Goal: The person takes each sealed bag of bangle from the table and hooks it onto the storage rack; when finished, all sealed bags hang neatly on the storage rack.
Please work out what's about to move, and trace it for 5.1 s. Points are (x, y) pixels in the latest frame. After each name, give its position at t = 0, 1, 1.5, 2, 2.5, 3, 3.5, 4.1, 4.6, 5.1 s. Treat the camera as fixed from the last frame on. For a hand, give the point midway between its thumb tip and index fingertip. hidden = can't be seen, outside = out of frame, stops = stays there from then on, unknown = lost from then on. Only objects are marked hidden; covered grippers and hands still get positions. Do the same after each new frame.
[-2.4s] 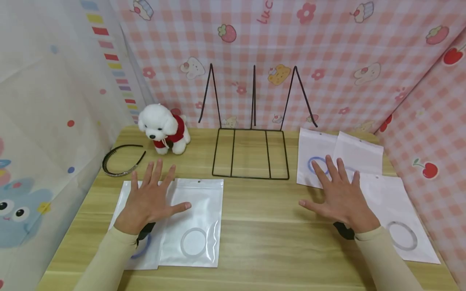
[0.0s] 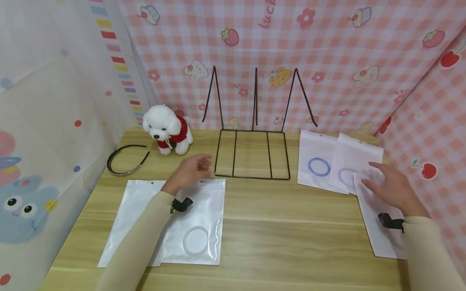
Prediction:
sealed bag with gray-brown bangle: (382, 218) (383, 217) (371, 214) (354, 206) (335, 197) (308, 173) (280, 163) (255, 154) (253, 151) (257, 131)
right hand: (357, 171) (371, 183) (372, 181) (372, 174) (355, 172) (321, 154) (291, 143) (269, 131) (265, 123) (263, 105)

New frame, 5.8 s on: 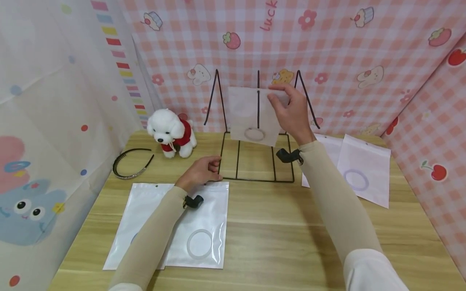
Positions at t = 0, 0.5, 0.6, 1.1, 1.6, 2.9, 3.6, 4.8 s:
sealed bag with lavender bangle: (363, 170) (363, 170) (363, 170) (363, 170) (363, 170) (353, 185) (342, 183) (321, 160)
right hand: (266, 94) (284, 106) (289, 110) (325, 123) (346, 134) (360, 157) (352, 153) (339, 143)

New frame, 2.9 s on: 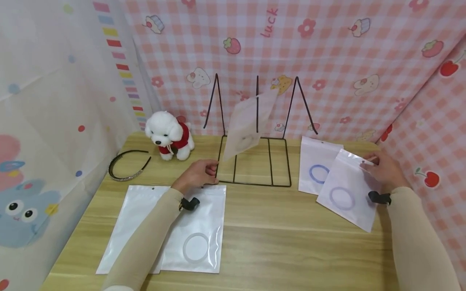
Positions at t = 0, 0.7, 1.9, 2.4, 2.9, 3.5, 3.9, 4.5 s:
sealed bag with lavender bangle: (351, 190) (340, 188) (321, 165) (310, 157) (307, 150) (294, 119) (291, 118) (298, 115)
right hand: (355, 162) (349, 158) (336, 149) (323, 135) (316, 123) (307, 98) (308, 93) (320, 120)

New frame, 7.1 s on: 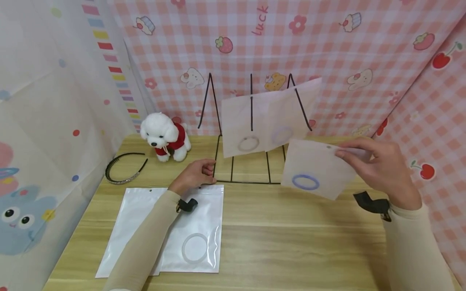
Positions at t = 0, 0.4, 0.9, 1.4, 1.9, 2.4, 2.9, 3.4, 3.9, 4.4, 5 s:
sealed bag with blue bangle: (319, 169) (303, 169) (267, 164) (252, 154) (249, 143) (243, 128) (246, 130) (254, 134) stops
right hand: (334, 154) (317, 147) (278, 143) (258, 134) (256, 121) (257, 107) (262, 105) (277, 123) (281, 159) (279, 174) (280, 174)

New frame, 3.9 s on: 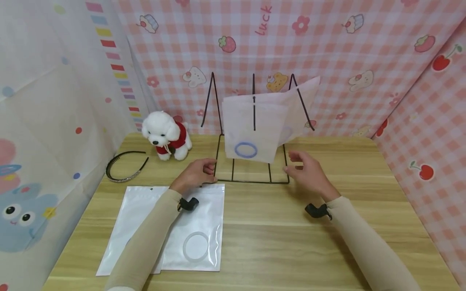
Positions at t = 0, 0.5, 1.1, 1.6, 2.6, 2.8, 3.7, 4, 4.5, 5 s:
sealed bag with white bangle: (195, 227) (195, 227) (195, 227) (195, 227) (193, 227) (195, 225) (203, 195) (205, 171) (204, 154) (207, 156)
left hand: (216, 168) (217, 168) (215, 169) (202, 176) (193, 189) (193, 187) (189, 165) (185, 151) (186, 131) (190, 129)
right hand: (282, 159) (280, 173) stops

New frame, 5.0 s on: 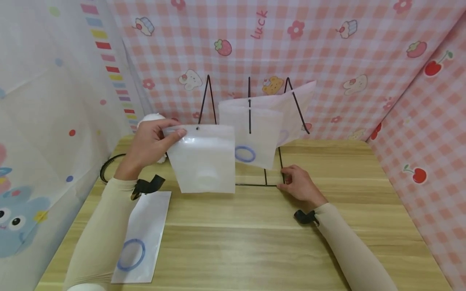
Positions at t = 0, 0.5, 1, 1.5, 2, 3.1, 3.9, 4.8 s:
sealed bag with white bangle: (203, 158) (205, 141) (207, 130) (208, 121) stops
left hand: (186, 131) (190, 121) (195, 105) (196, 100) (190, 102) (151, 172) (145, 195) (139, 191)

